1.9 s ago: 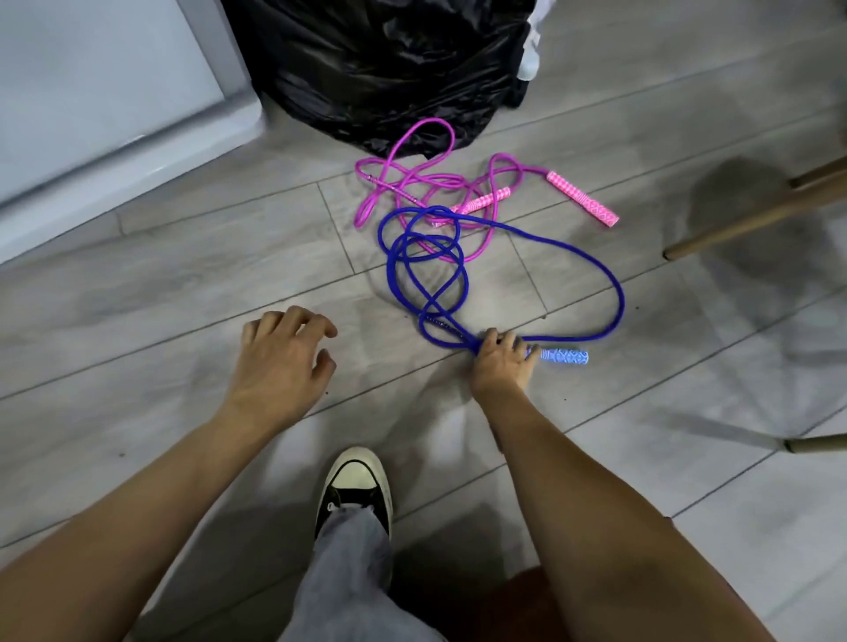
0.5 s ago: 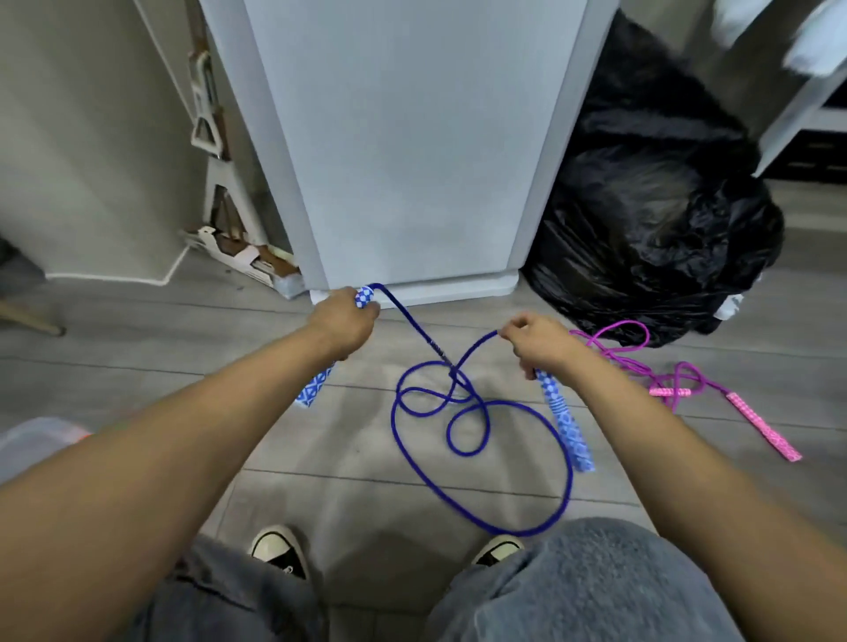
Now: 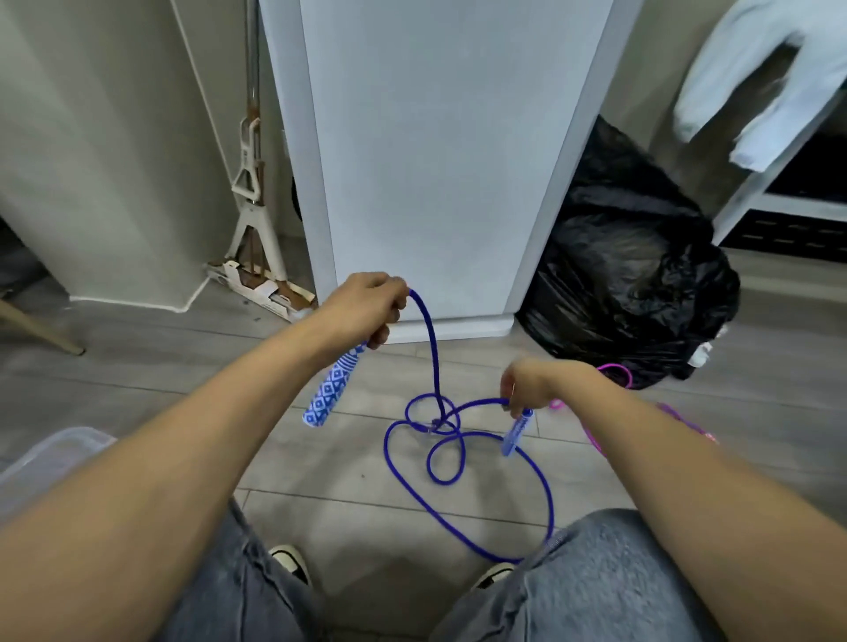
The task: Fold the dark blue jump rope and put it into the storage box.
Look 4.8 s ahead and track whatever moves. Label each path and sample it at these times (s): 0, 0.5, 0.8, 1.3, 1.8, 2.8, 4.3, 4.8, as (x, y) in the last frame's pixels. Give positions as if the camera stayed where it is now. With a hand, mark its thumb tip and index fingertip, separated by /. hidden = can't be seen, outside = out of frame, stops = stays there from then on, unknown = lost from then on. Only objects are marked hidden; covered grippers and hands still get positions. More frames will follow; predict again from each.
dark blue jump rope: (443, 417) (426, 406) (442, 408) (436, 382) (420, 377) (353, 305) (360, 341) (303, 248)
left hand: (404, 289)/(403, 310) (377, 247)/(391, 270) (252, 218)/(281, 231) (368, 267)/(390, 277) (385, 268)/(399, 275) (275, 244)/(285, 238) (395, 276)/(395, 304) (300, 254)/(306, 259)
right hand: (515, 412)/(513, 412) (417, 283)/(416, 308) (475, 259)/(465, 286) (456, 244)/(432, 238) (413, 251)/(403, 251) (370, 299)/(354, 303) (405, 256)/(407, 270) (425, 277)/(427, 296)

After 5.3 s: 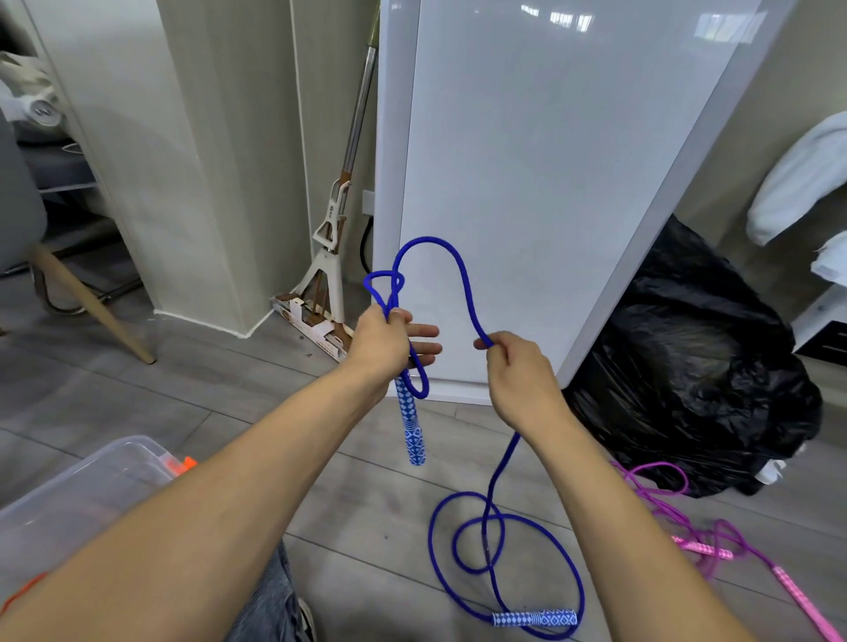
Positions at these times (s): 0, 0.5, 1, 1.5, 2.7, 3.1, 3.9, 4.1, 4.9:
dark blue jump rope: (408, 351) (443, 363) (399, 344) (364, 327) (371, 310) (414, 358) (414, 341) (407, 343) (403, 308)
left hand: (397, 311)/(410, 317) (442, 327)/(453, 333) (378, 303)/(389, 306) (363, 276)/(371, 288) (381, 298)/(377, 310) (415, 324)/(422, 330) (408, 308)/(417, 309) (409, 307)/(416, 312) (413, 300)/(411, 306)
right hand: (496, 345)/(474, 343) (464, 349)/(462, 351) (432, 360)/(421, 364) (482, 357)/(473, 375) (533, 346)/(525, 367) (521, 343)/(507, 325) (454, 343)/(451, 356) (432, 368)/(423, 393) (494, 352)/(485, 368)

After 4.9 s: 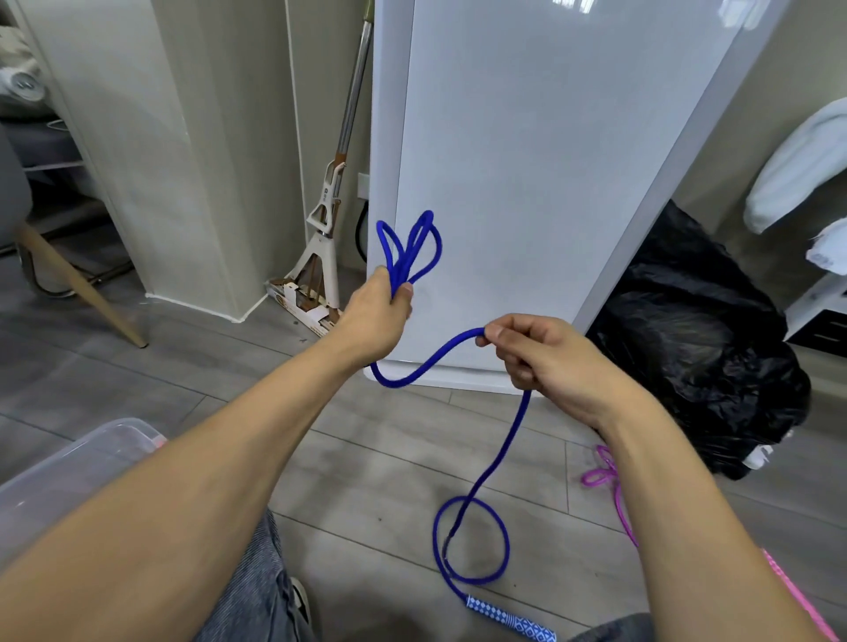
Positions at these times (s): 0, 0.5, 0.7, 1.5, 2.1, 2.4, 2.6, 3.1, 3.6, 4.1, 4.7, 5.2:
dark blue jump rope: (397, 289) (450, 334) (434, 349) (396, 326) (438, 345) (404, 320) (385, 320) (374, 278) (439, 332) (425, 314) (394, 315) (423, 335)
left hand: (407, 281)/(405, 288) (462, 330)/(466, 338) (453, 347)/(456, 354) (404, 299)/(409, 300) (453, 315)/(466, 325) (408, 295)/(416, 300) (383, 282)/(388, 286) (393, 268)/(389, 274) (459, 338)/(457, 330) (431, 316)/(426, 320) (407, 299)/(410, 301) (445, 317)/(443, 324)
right hand: (488, 333)/(479, 350) (478, 325)/(476, 333) (466, 334)/(467, 344) (520, 322)/(513, 318) (471, 321)/(456, 315) (444, 329)/(443, 333) (424, 348)/(411, 347) (492, 346)/(486, 363) (461, 338)/(460, 353) (475, 332)/(470, 340) (507, 302)/(507, 314) (455, 332)/(442, 335)

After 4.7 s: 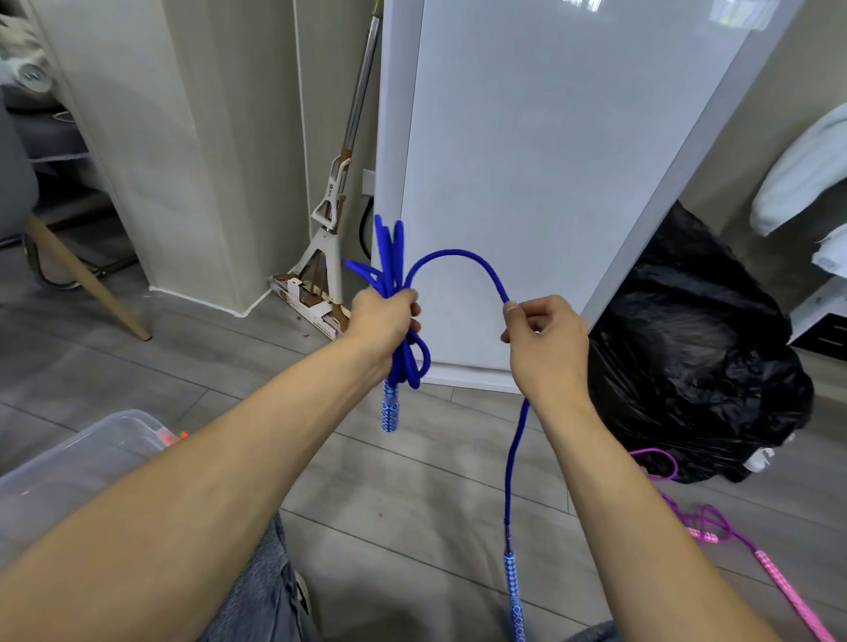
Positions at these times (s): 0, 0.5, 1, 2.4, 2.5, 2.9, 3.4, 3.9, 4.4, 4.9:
dark blue jump rope: (400, 311) (429, 332) (365, 295) (491, 322) (456, 297) (417, 307) (487, 378) (512, 353) (436, 305) (474, 353)
left hand: (413, 296)/(416, 297) (451, 315)/(449, 321) (371, 271)/(371, 273) (471, 322)/(480, 327) (454, 302)/(469, 308) (407, 306)/(401, 307) (471, 372)/(485, 367) (522, 321)/(510, 323) (430, 280)/(420, 290) (486, 312)/(489, 354)
right hand: (513, 300)/(513, 312) (461, 330)/(448, 332) (454, 356)/(440, 378) (512, 344)/(502, 339) (493, 323)/(482, 328) (448, 359)/(441, 368) (499, 345)/(504, 348) (523, 348)/(531, 353) (453, 355)/(439, 368) (503, 320)/(505, 320)

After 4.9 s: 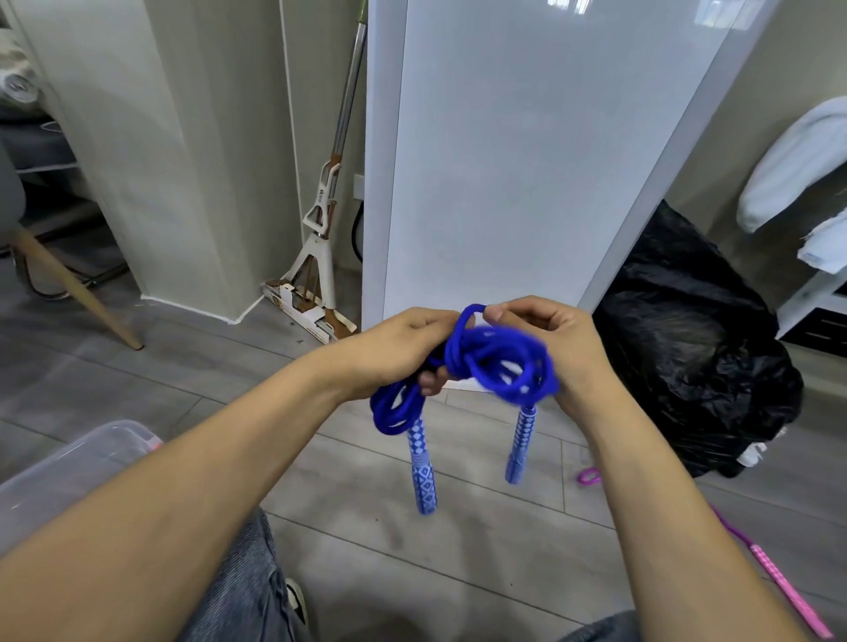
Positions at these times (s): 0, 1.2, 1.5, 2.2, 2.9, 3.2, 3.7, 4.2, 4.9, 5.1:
dark blue jump rope: (461, 355) (406, 302) (412, 303) (395, 291) (402, 292) (400, 292) (399, 289) (392, 298) (375, 296) (364, 304)
left hand: (471, 314)/(475, 356) (406, 281)/(425, 291) (412, 280)/(432, 293) (396, 265)/(415, 269) (400, 271)/(419, 264) (393, 270)/(408, 261) (394, 260)/(417, 270) (384, 263)/(403, 267) (337, 255)/(384, 267) (318, 236)/(352, 267)
right hand: (489, 322)/(491, 321) (521, 277)/(508, 265) (519, 255)/(496, 259) (503, 280)/(493, 300) (508, 268)/(502, 288) (487, 272)/(488, 285) (504, 274)/(494, 295) (414, 321)/(421, 336) (355, 373)/(369, 360) (359, 375)/(372, 395)

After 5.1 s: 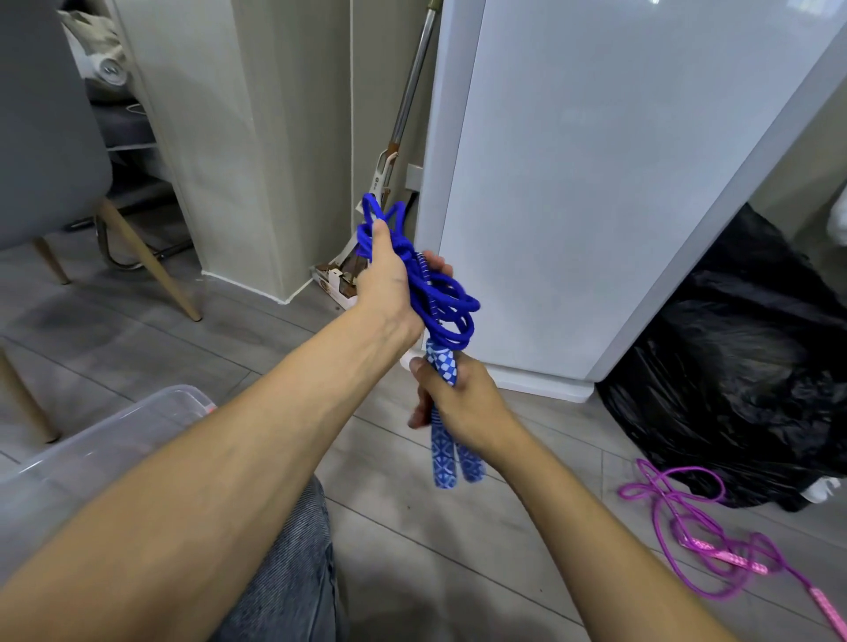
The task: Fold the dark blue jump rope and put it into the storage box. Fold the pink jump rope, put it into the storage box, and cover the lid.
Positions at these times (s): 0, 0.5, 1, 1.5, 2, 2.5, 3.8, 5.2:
dark blue jump rope: (426, 291) (381, 326) (411, 323) (495, 328) (456, 322) (292, 363) (188, 493) (147, 525)
left hand: (386, 220)/(416, 253) (358, 271)/(355, 285) (413, 280)/(417, 282) (496, 370)/(500, 304) (430, 352)/(447, 296) (293, 380)/(309, 326) (226, 513)/(221, 470) (225, 412)/(231, 387)
right hand: (416, 362)/(428, 383) (447, 409)/(456, 407) (530, 392)/(535, 376) (527, 372)/(523, 330) (469, 365)/(484, 307) (337, 400)/(344, 331) (226, 467)/(212, 437) (277, 397)/(271, 369)

